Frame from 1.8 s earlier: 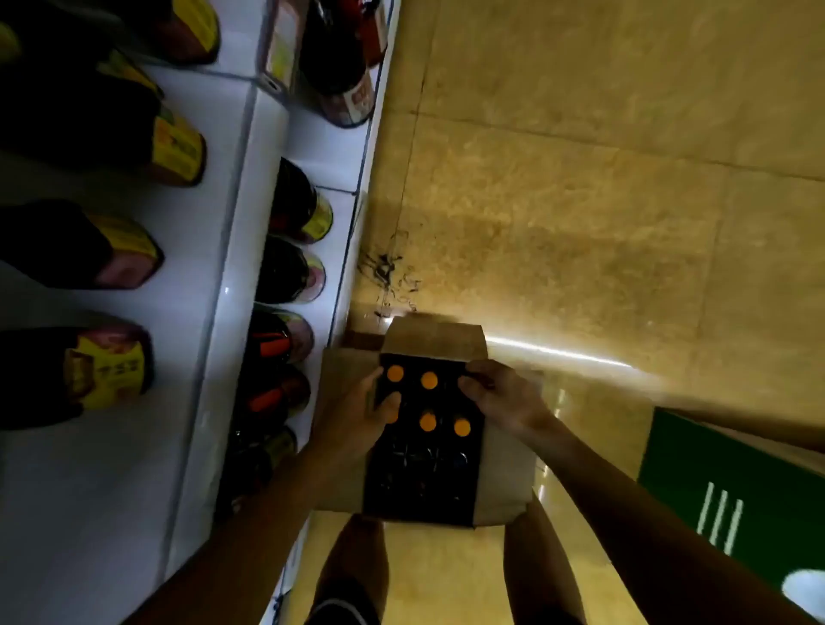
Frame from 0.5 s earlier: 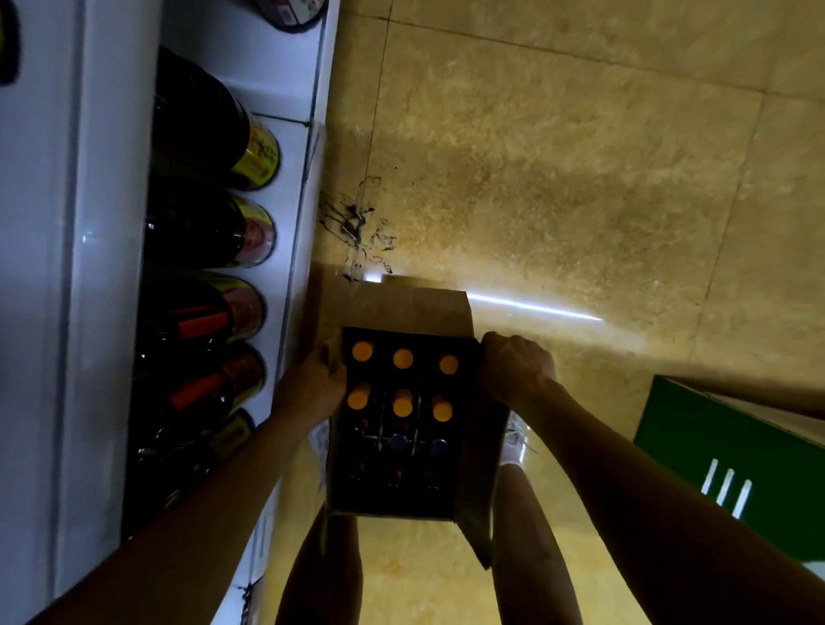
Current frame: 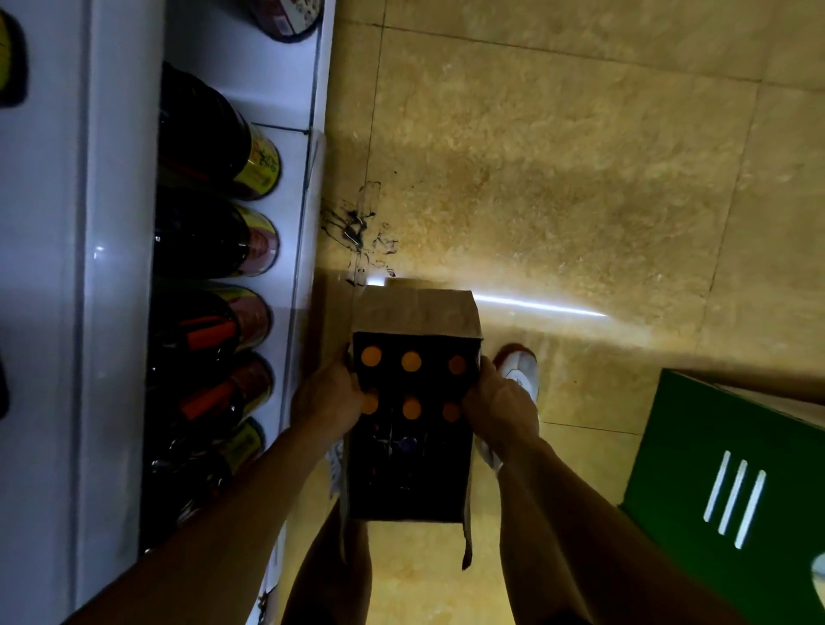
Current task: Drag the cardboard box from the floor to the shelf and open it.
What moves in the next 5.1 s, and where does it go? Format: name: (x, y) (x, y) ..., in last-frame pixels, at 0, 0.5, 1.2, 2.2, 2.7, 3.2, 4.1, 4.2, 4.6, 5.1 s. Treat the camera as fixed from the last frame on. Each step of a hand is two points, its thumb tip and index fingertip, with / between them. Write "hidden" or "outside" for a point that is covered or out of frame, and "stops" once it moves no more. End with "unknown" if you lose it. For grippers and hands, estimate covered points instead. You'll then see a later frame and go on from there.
open cardboard box of bottles: (411, 423) (428, 408) (463, 309) (512, 96) (525, 13) outside outside outside outside outside
left hand: (361, 377)/(352, 356) (372, 366)/(362, 353) (404, 245)/(392, 238) (452, 16)/(434, 40) outside outside outside outside outside outside
right hand: (468, 377)/(475, 364) (495, 368)/(494, 353) (537, 267)/(528, 260) (604, 34)/(592, 43) outside outside outside outside outside outside

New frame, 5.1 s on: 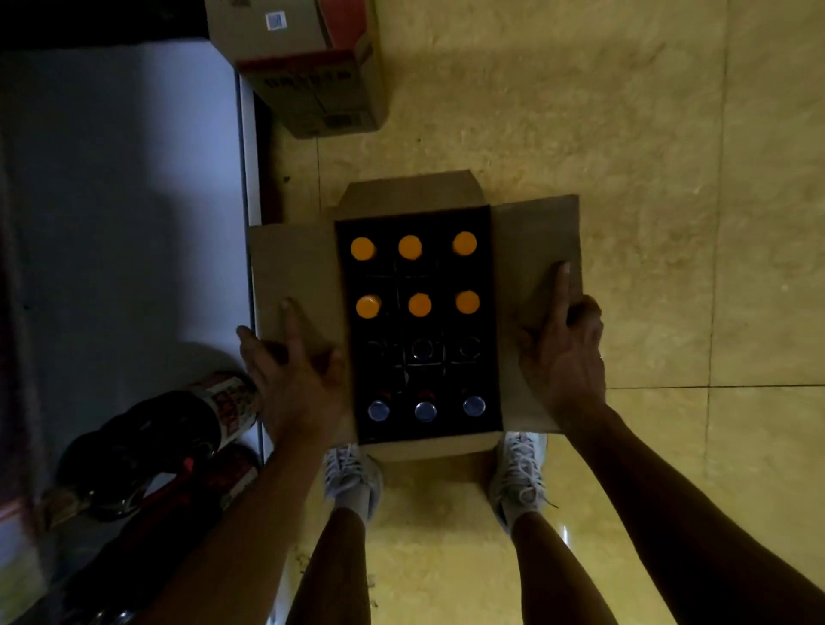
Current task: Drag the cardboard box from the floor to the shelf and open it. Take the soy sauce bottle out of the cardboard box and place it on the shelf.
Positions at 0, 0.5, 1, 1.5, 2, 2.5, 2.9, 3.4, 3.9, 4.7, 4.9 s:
open cardboard box of bottles: (418, 322) (418, 321) (420, 321) (417, 331) (424, 344) (429, 369) (413, 383) stops
black-capped soy sauce bottle: (473, 406) (473, 406) (473, 406) (473, 406) (473, 406) (473, 406) (470, 405) (470, 403) (490, 402) (469, 347) (470, 343)
left hand: (340, 354)/(285, 310) (348, 358)/(329, 316) (346, 357)/(330, 319) (350, 359)/(330, 318) (350, 363)/(336, 343) (348, 367)/(344, 348) (384, 379)/(352, 339) (451, 416)/(487, 386) (493, 433)/(494, 376) (478, 414)/(460, 353) (472, 429)/(452, 352)
right hand: (518, 330)/(569, 267) (479, 346)/(513, 297) (493, 362)/(505, 301) (486, 350)/(502, 304) (490, 355)/(514, 298) (490, 353)/(500, 308) (463, 422)/(452, 394) (464, 428)/(450, 393) (498, 450)/(501, 423) (454, 400)/(481, 326) (464, 390)/(464, 332)

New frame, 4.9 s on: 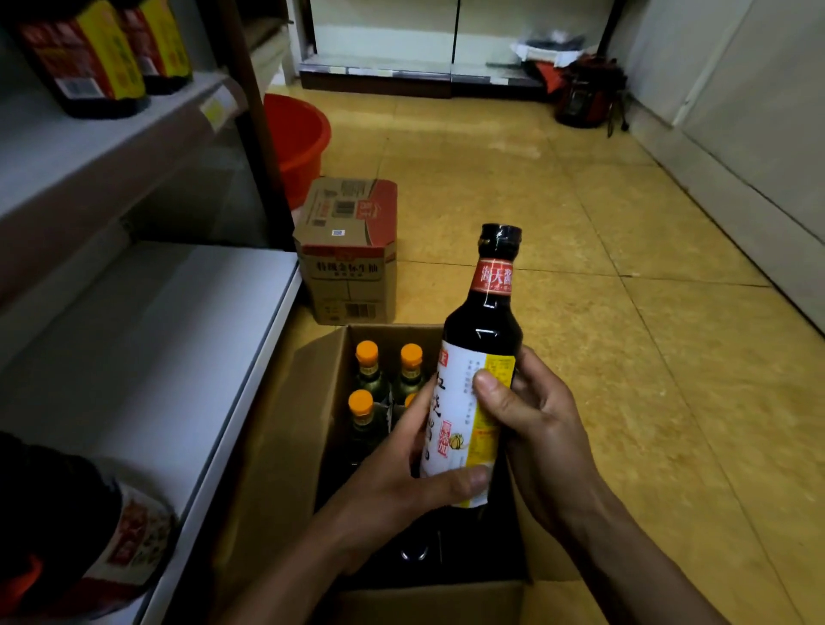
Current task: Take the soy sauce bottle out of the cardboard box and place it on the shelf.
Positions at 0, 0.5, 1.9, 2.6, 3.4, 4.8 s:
black-capped soy sauce bottle: (474, 376) (463, 368) (455, 366) (455, 394) hidden hidden
left hand: (483, 477)/(457, 372) (489, 477)/(434, 367) (480, 422)/(464, 371) (501, 544)/(445, 401) unknown
right hand: (472, 383)/(469, 340) (475, 355)/(457, 341) (455, 374)/(455, 348) (465, 420)/(455, 352) unknown

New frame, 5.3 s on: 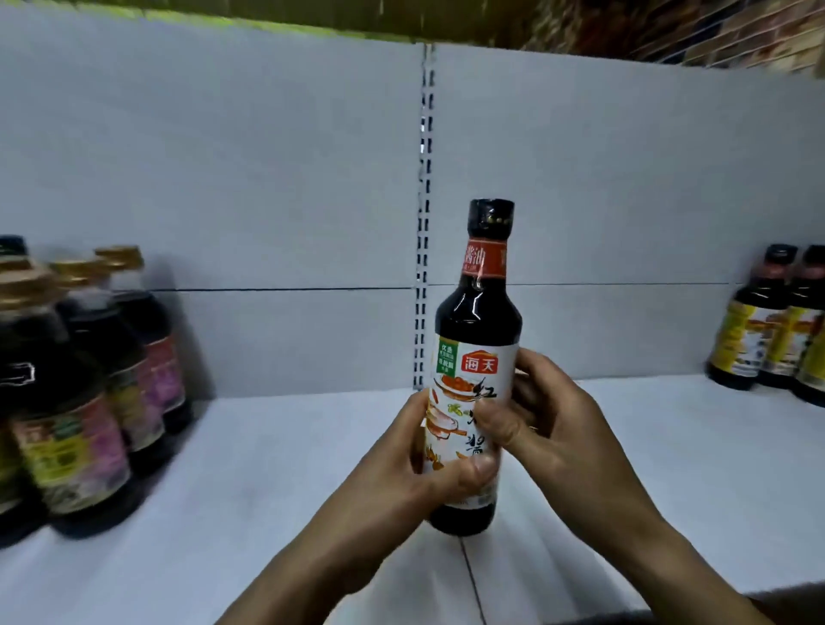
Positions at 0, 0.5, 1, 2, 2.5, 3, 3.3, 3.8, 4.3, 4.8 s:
black-capped soy sauce bottle: (473, 374) (382, 365) (377, 360) (356, 333) (356, 330) (353, 330) stops
left hand: (497, 462)/(478, 401) (394, 428)/(386, 381) (386, 416)/(380, 373) (362, 403)/(344, 341) (362, 405)/(342, 342) (360, 405)/(342, 347) (359, 404)/(336, 342) (342, 389)/(317, 341) (432, 400)/(431, 346) (767, 568)/(748, 457)
right hand: (480, 412)/(478, 358) (382, 389)/(391, 347) (376, 384)/(386, 342) (349, 394)/(361, 357) (348, 394)/(361, 360) (348, 392)/(362, 365) (347, 392)/(364, 367) (354, 388)/(374, 351) (432, 404)/(439, 348) (754, 562)/(764, 474)

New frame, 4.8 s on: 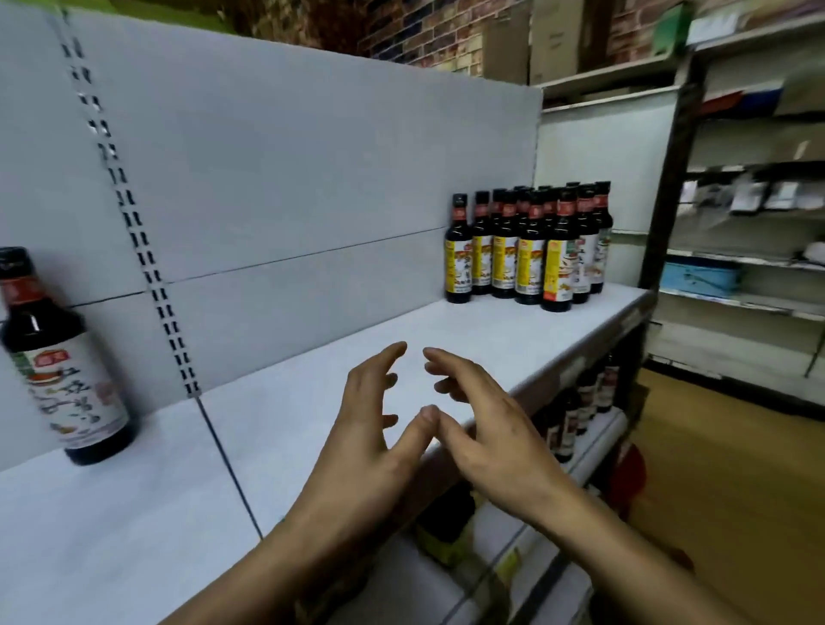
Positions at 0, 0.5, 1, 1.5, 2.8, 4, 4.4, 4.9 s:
left hand: (428, 404)/(406, 339) (810, 560)/(731, 482) outside outside outside outside outside outside
right hand: (431, 406)/(425, 347) (790, 561)/(764, 493) outside outside outside outside outside outside

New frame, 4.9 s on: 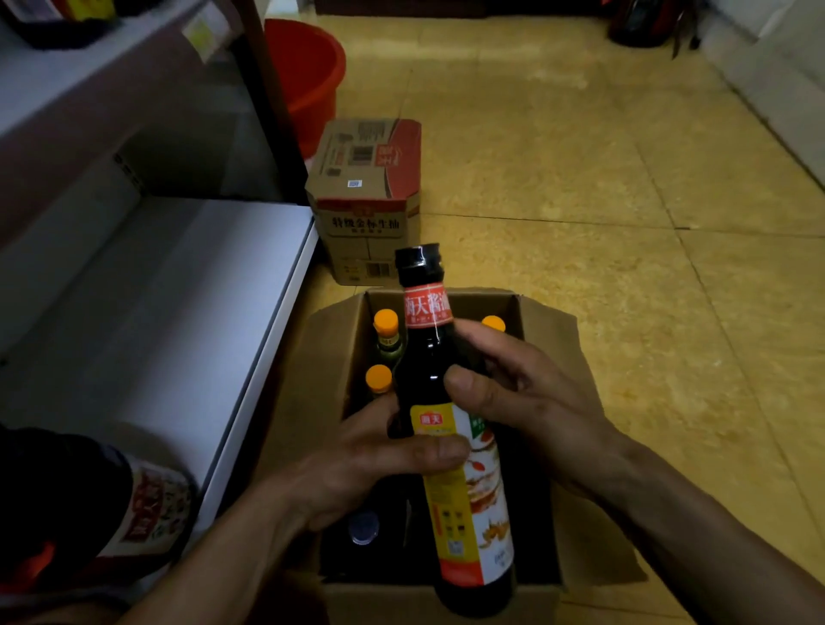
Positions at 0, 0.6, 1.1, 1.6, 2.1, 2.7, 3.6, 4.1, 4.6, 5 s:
black-capped soy sauce bottle: (452, 438) (473, 357) (472, 346) (428, 344) (434, 484) hidden hidden hidden hidden hidden
left hand: (469, 463)/(477, 403) (497, 466)/(481, 381) (492, 452)/(504, 388) (482, 459)/(448, 381) outside/(458, 548) unknown
right hand: (443, 378)/(412, 331) (461, 310)/(477, 266) (485, 304)/(446, 314) (417, 313)/(409, 301) (425, 467)/(412, 430) unknown

